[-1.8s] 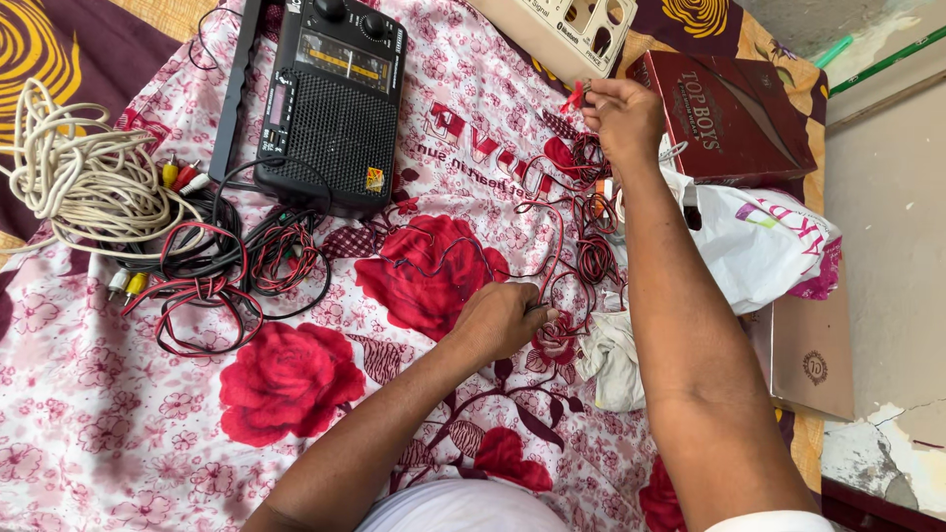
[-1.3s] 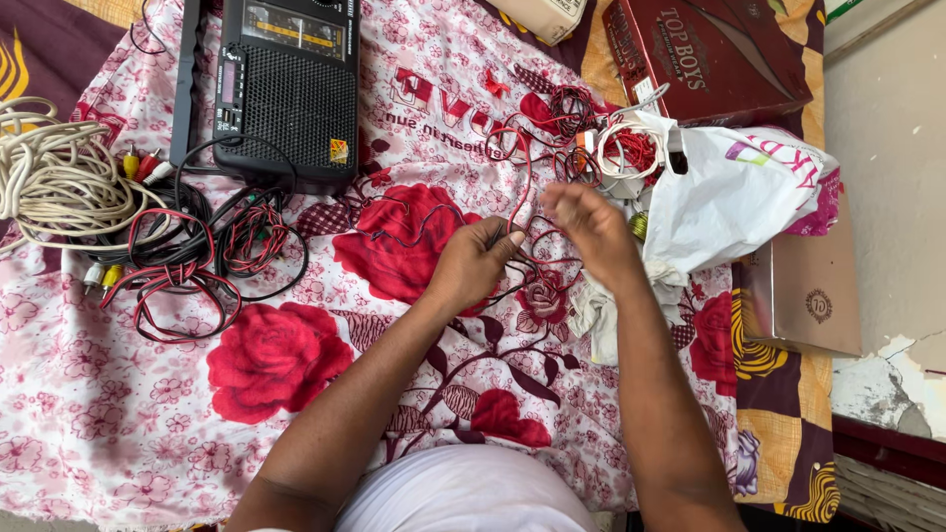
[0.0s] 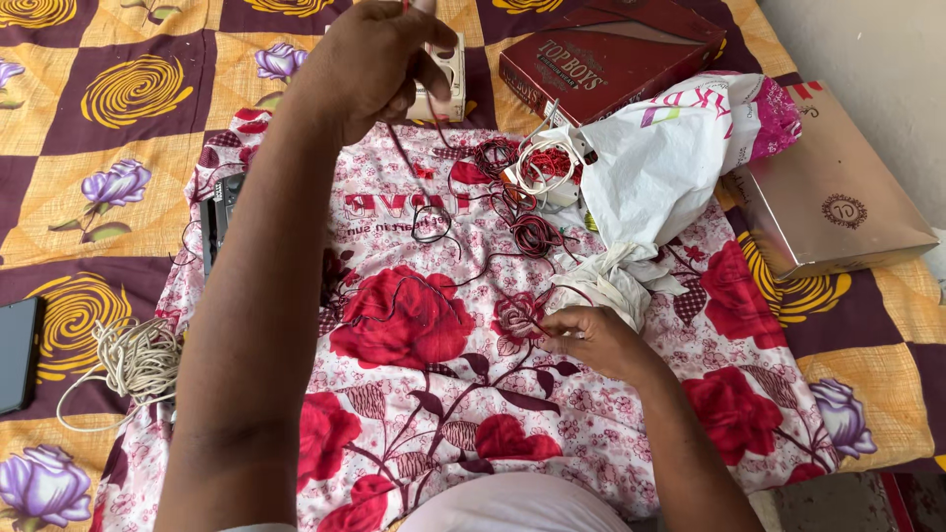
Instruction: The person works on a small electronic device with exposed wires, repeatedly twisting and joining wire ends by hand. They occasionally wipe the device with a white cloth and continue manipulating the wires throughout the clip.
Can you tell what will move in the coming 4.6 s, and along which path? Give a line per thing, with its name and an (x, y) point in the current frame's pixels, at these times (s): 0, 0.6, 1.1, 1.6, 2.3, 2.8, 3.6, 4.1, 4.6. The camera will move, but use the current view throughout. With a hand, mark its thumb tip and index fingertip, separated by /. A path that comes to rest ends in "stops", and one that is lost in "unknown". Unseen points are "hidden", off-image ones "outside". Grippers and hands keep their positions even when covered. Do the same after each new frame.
red and black wire: (421, 185) (444, 134) (594, 141) (573, 153) (605, 107) (566, 127) (552, 260) (514, 270) (487, 281)
right hand: (552, 338)/(549, 326) (538, 190)/(535, 206) (676, 125)/(660, 132) (575, 170)/(580, 162) (648, 187)/(634, 187) (594, 210)/(584, 212) (575, 217)/(567, 189) (527, 303)/(517, 292) (536, 321)/(525, 311)

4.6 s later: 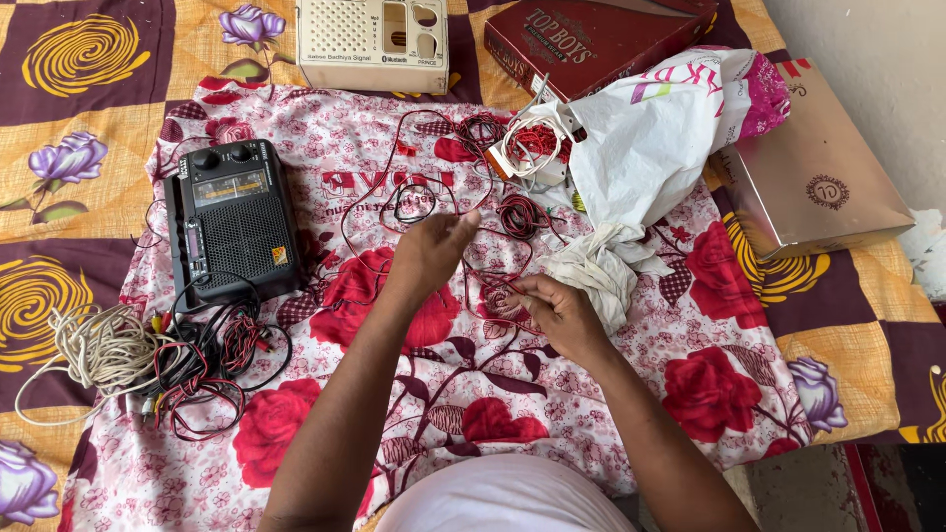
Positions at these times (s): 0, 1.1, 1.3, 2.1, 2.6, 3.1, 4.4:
red and black wire: (473, 263) (474, 213) (453, 229) (462, 253) (451, 223) (464, 249) (449, 226)
white cloth: (596, 275) (605, 254) (491, 269) (660, 168) (460, 265) (473, 296) (458, 307)
left hand: (472, 218)/(465, 249) (493, 234)/(499, 236) (501, 253)/(507, 249) (468, 274)/(464, 282) (482, 287)/(483, 286) (451, 233)/(455, 234) (431, 191)/(421, 215)
right hand: (523, 304)/(513, 294) (657, 238)/(660, 217) (522, 235)/(519, 210) (723, 153)/(700, 125) (492, 250)/(489, 224) (501, 271)/(495, 251) (488, 275)/(486, 249)

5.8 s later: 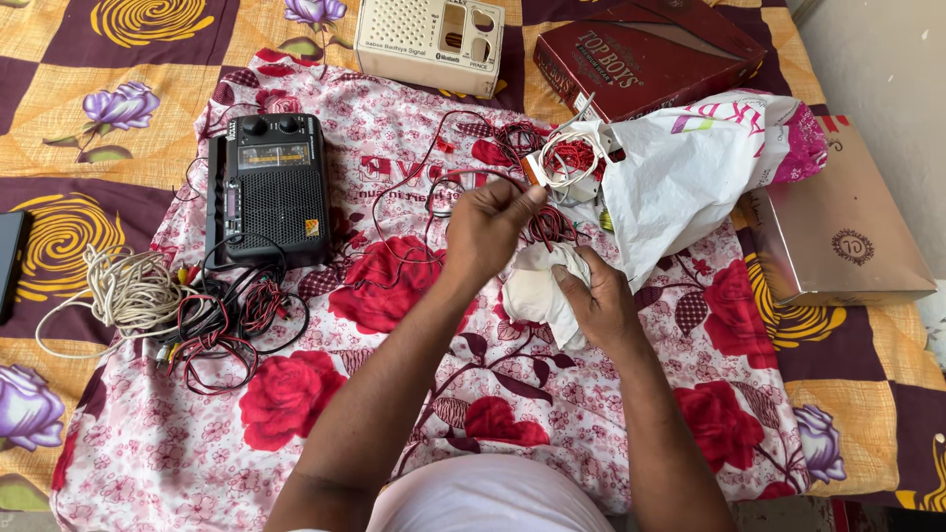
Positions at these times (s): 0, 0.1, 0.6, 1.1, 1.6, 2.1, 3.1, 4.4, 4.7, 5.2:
red and black wire: (529, 214) (522, 201) (532, 187) (531, 239) (499, 184) (531, 227) (531, 225) (500, 184) (502, 175) (531, 218)
white cloth: (544, 290) (556, 291) (638, 292) (535, 300) (592, 303) (545, 296) (548, 290) (563, 295) (616, 305) (545, 296)
left hand: (537, 187)/(526, 217) (509, 149)/(506, 179) (463, 175)/(445, 197) (531, 218)/(533, 236) (407, 93)/(427, 114) (540, 229)/(546, 250) (540, 227)/(539, 257) (460, 136)/(469, 157) (427, 109)/(445, 125) (544, 219)/(552, 229)
right hand: (558, 271)/(556, 255) (568, 271)/(568, 257) (666, 264)/(657, 252) (542, 280)/(539, 259) (604, 284)/(601, 274) (555, 275)/(552, 263) (560, 275)/(560, 268) (577, 281)/(581, 263) (635, 284)/(631, 272) (554, 279)/(553, 269)

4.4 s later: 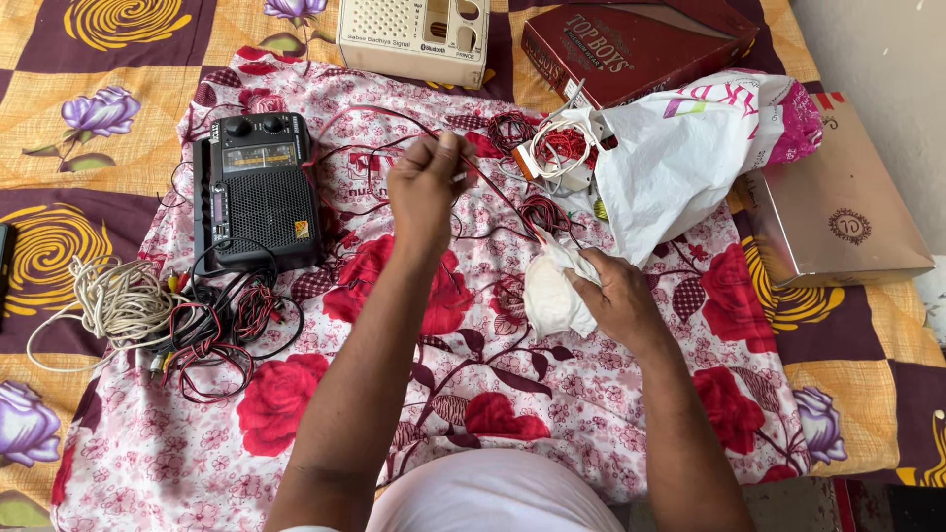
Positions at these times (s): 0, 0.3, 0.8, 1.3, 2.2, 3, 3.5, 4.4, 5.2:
red and black wire: (488, 180) (490, 170) (522, 213) (497, 185) (488, 187) (490, 196) (496, 185) (432, 197) (489, 261)
white cloth: (557, 290) (611, 296) (541, 290) (616, 299) (623, 313) (553, 289) (559, 299) (594, 294) (594, 294)
left hand: (444, 133)/(455, 154) (410, 107)/(429, 122) (535, 213)/(544, 223) (429, 128)/(449, 142) (398, 106)/(429, 126) (551, 222)/(553, 251) (488, 159)/(491, 186) (506, 216)/(507, 236) (433, 277)/(441, 297)
right hand: (571, 274)/(574, 256) (630, 275)/(626, 263) (547, 274)/(547, 263) (634, 279)/(630, 269) (632, 290)/(634, 276) (564, 268)/(562, 264) (567, 283)/(565, 271) (590, 262)/(619, 207) (643, 227)/(637, 232)

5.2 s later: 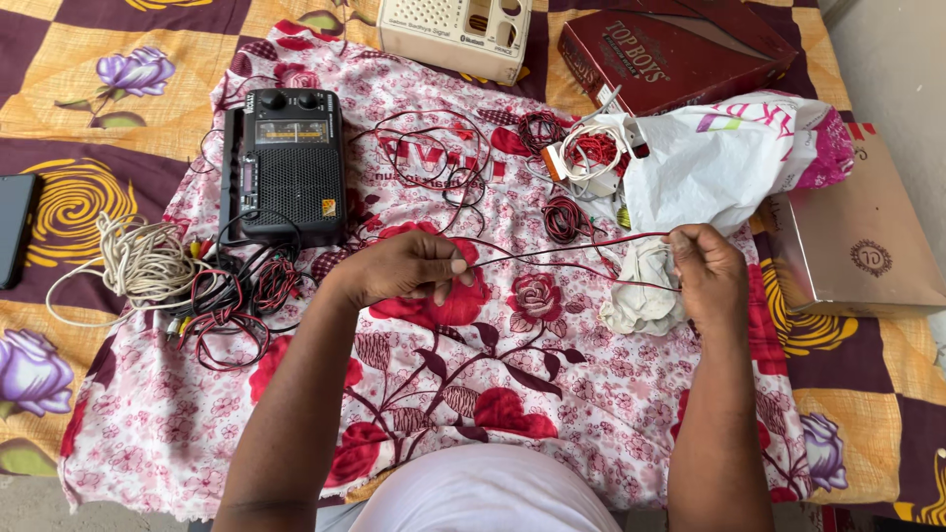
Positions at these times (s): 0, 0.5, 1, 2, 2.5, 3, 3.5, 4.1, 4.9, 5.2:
red and black wire: (517, 256) (509, 253) (476, 231) (498, 258) (500, 252) (501, 264) (501, 263) (510, 261) (505, 267) (492, 264)
left hand: (463, 266)/(468, 287) (487, 252)/(494, 269) (405, 189)/(424, 170) (498, 247)/(511, 258) (485, 249)/(503, 256) (503, 275)/(489, 271) (496, 263)/(494, 256) (510, 282)/(511, 279) (502, 279)/(488, 272) (486, 266)/(478, 256)
right hand: (673, 238)/(665, 243) (518, 260)/(526, 217) (533, 289)/(524, 279) (522, 244)/(517, 234) (519, 251)/(520, 240) (511, 263)/(512, 257) (511, 266)/(515, 257) (517, 260)/(523, 254) (519, 266)/(520, 263) (513, 271)/(513, 266)

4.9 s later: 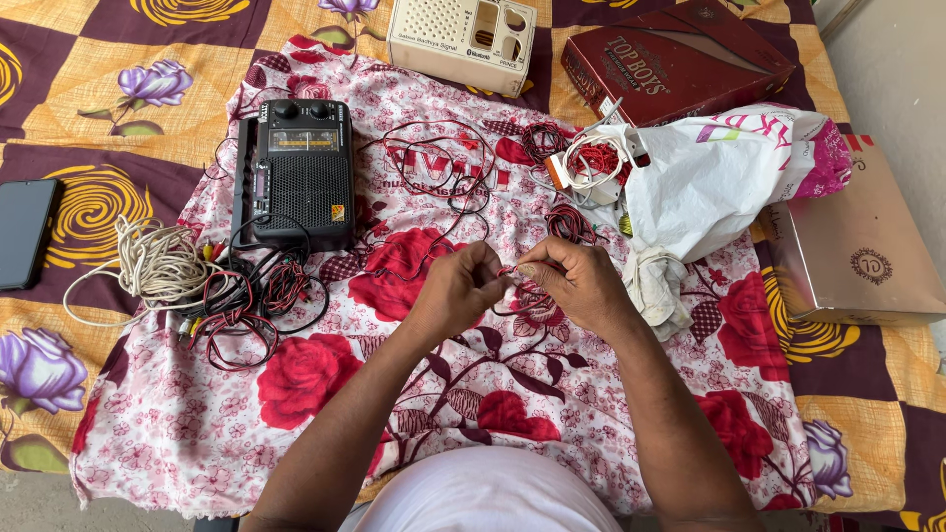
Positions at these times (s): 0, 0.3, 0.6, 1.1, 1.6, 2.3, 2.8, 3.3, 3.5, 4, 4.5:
red and black wire: (510, 270) (497, 267) (503, 260) (500, 247) (489, 267) (505, 258) (471, 255) (463, 246) (475, 237) (489, 262) (476, 244)
left hand: (507, 283)/(494, 276) (491, 269)/(484, 260) (483, 255)/(490, 268) (465, 234)/(488, 249) (465, 238)/(480, 222) (496, 254)/(527, 264) (461, 221)/(470, 201) (441, 219)/(449, 194) (443, 232)/(452, 203) (493, 257)/(502, 250) (443, 214)/(463, 212)
right hand: (524, 269)/(524, 266) (518, 273)/(518, 269) (527, 261)/(527, 254) (535, 270)/(527, 263) (514, 335)/(511, 322) (520, 249)/(519, 248) (483, 329)/(472, 316) (514, 323)/(510, 313) (551, 285)/(547, 274) (495, 302)/(496, 293) (481, 314)/(481, 315)

